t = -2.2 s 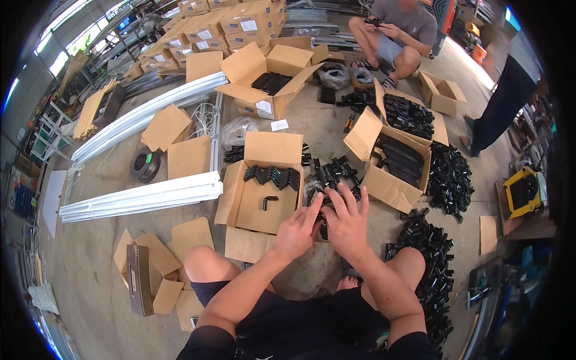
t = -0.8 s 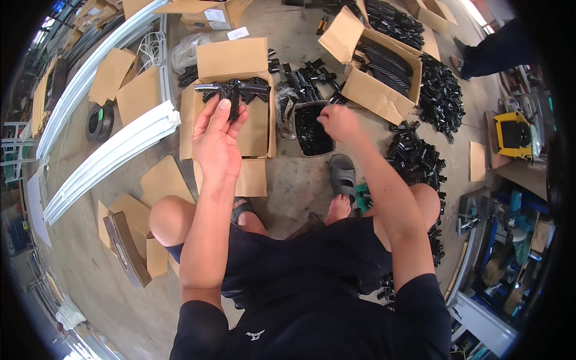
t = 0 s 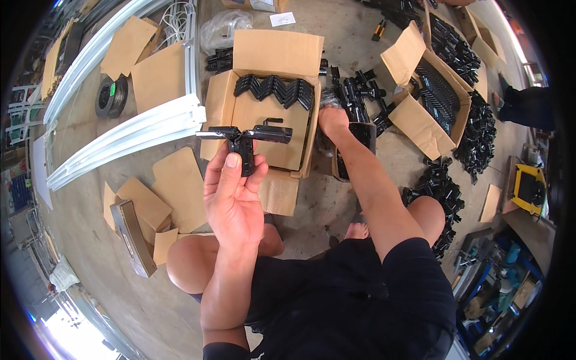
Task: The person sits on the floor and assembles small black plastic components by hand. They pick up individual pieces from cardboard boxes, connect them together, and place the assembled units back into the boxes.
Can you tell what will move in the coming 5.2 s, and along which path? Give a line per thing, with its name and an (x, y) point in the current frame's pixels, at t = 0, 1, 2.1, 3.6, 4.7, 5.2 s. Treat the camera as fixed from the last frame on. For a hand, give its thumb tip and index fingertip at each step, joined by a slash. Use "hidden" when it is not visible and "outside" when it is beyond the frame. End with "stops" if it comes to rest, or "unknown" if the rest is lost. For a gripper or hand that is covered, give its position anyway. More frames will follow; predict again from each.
black T-shaped pipe joint bracket: (243, 140) (281, 131) (318, 128) (336, 128) stops
left hand: (230, 159)/(230, 142) (268, 146)/(269, 133) (308, 145)/(305, 128) (325, 139)/(320, 125) (325, 136)/(320, 123) (329, 139)/(323, 124)
right hand: (324, 115)/(326, 115) (326, 113)/(325, 113) (333, 139)/(331, 134) (348, 126)/(346, 129) stops

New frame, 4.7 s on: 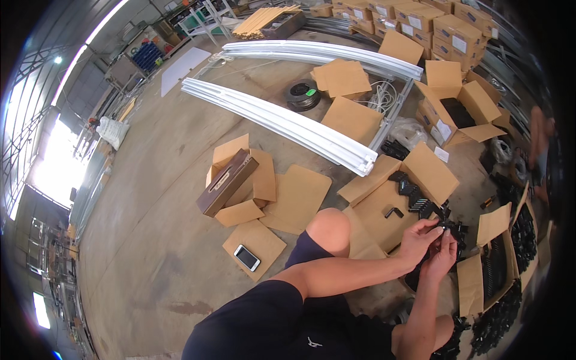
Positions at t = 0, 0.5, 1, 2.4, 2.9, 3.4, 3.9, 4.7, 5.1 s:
black T-shaped pipe joint bracket: (440, 232) (441, 231) (441, 228) (432, 259) (431, 257) (438, 217) (429, 181) (437, 192) (441, 213)
black pipe joint half shell: hidden hidden hidden hidden hidden hidden hidden (460, 237) (483, 206)
left hand: (438, 229)/(439, 222) (439, 232)/(439, 224) (437, 232)/(438, 224) (425, 255)/(434, 254) (427, 259)/(434, 245) (436, 214)/(438, 197) (422, 173)/(428, 175) (433, 170)/(440, 181) (444, 193)/(447, 202)
right hand: (449, 233)/(445, 235) (447, 236)/(444, 236) (447, 234)/(444, 235) (433, 269)/(442, 255) (429, 267)/(442, 253) (472, 246)/(464, 231) (445, 248)/(446, 252) (456, 236)/(456, 238) (490, 205)/(481, 200)

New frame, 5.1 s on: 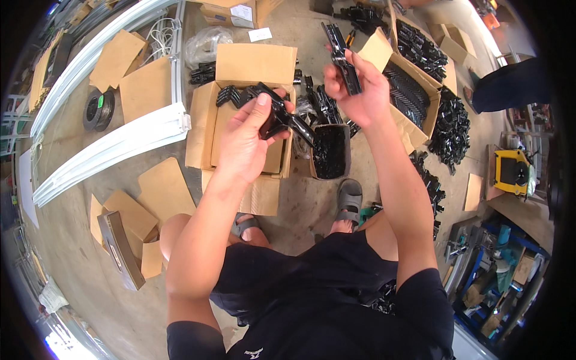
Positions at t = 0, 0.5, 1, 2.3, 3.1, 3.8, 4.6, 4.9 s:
black T-shaped pipe joint bracket: (282, 117) (310, 156) (330, 173) (312, 154) (319, 166) (321, 155) (333, 236) (339, 287)
black pipe joint half shell: (342, 59) (327, 168) (339, 167) (317, 152) (326, 160) (325, 152) (339, 235) (343, 290)
left hand: (263, 94)/(281, 95) (305, 146)/(316, 138) (318, 159)/(328, 154) (307, 142)/(315, 141) (310, 154)/(318, 151) (314, 150)/(322, 139) (322, 240)/(340, 226) (322, 288)/(353, 270)
right hand: (352, 53)/(334, 55) (331, 155)/(327, 136) (343, 162)/(338, 135) (329, 155)/(329, 138) (329, 162)/(324, 137) (330, 165)/(328, 135) (367, 236)/(342, 188) (371, 299)/(342, 278)

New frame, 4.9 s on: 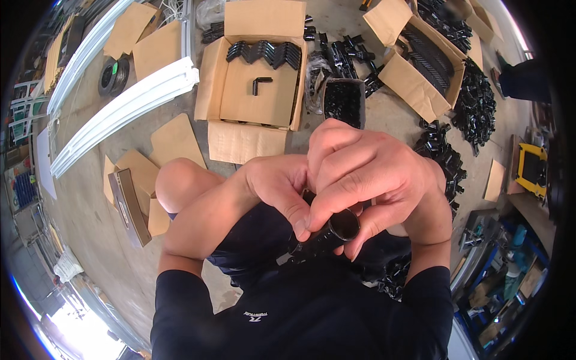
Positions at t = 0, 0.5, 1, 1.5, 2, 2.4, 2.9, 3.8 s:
black T-shaped pipe joint bracket: (322, 238) (341, 99) (340, 91) (331, 102) (316, 100) (311, 99) (318, 93) (314, 105)
black pipe joint half shell: (327, 243) (346, 101) (346, 91) (337, 104) (321, 101) (316, 100) (323, 90) (317, 105)
left hand: (303, 239)/(345, 222) (338, 121)/(334, 83) (330, 115)/(333, 88) (328, 99)/(333, 82) (303, 83)/(324, 84) (302, 82)/(318, 81) (322, 104)/(316, 86) (312, 116)/(307, 93)
right hand: (360, 262)/(321, 221) (345, 110)/(351, 74) (333, 99)/(339, 71) (336, 78)/(335, 68) (350, 107)/(352, 108) (348, 107)/(350, 107) (366, 63)/(360, 59) (328, 109)/(325, 99)

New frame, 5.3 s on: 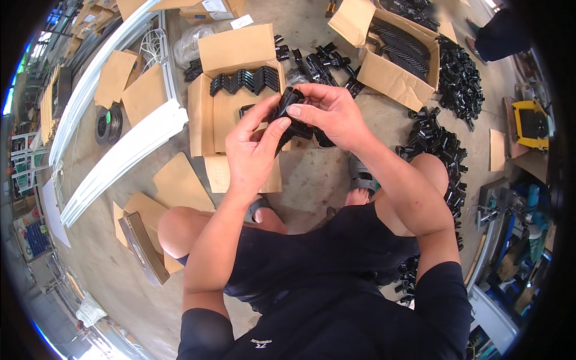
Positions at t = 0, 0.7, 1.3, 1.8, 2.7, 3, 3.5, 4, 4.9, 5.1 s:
black T-shaped pipe joint bracket: (291, 119) (289, 120) (287, 114) (289, 121) (252, 114) (243, 107) (242, 103) (239, 99) (268, 115) (273, 115)
black pipe joint half shell: (295, 121) (294, 122) (292, 118) (294, 123) (256, 116) (247, 108) (246, 104) (243, 100) (275, 117) (279, 116)
left hand: (285, 119)/(277, 96) (284, 117)/(279, 96) (281, 111)/(277, 94) (284, 114)/(280, 96) (244, 105)/(239, 99) (231, 97)/(228, 92) (232, 97)/(227, 92) (228, 91)/(225, 88) (254, 107)/(246, 103) (261, 109)/(252, 105)
right hand: (292, 109)/(286, 96) (291, 101)/(296, 104) (292, 97)/(297, 102) (291, 99)/(296, 104) (294, 105)/(301, 104) (297, 107)/(299, 100) (298, 99)/(300, 95) (296, 96)/(298, 94) (304, 96)/(297, 83) (293, 103)/(291, 97)

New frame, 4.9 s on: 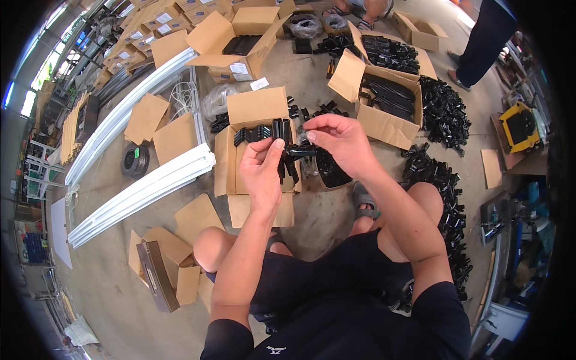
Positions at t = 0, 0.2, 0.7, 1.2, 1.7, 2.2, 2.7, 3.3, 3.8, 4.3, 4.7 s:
black T-shaped pipe joint bracket: (287, 149) (290, 151) (291, 145) (291, 146) (294, 145) stops
black pipe joint half shell: (292, 150) (294, 152) (294, 147) (294, 147) (297, 146) stops
left hand: (278, 143)/(273, 141) (282, 147)/(276, 144) (285, 142)/(279, 139) (287, 142)/(281, 140) stops
right hand: (310, 135)/(305, 127) (303, 142)/(302, 139) (297, 139)/(296, 139) (300, 141)/(299, 139) (301, 141)/(302, 144) (303, 143)/(304, 143) (303, 144)/(305, 144) (306, 143)/(307, 141) stops

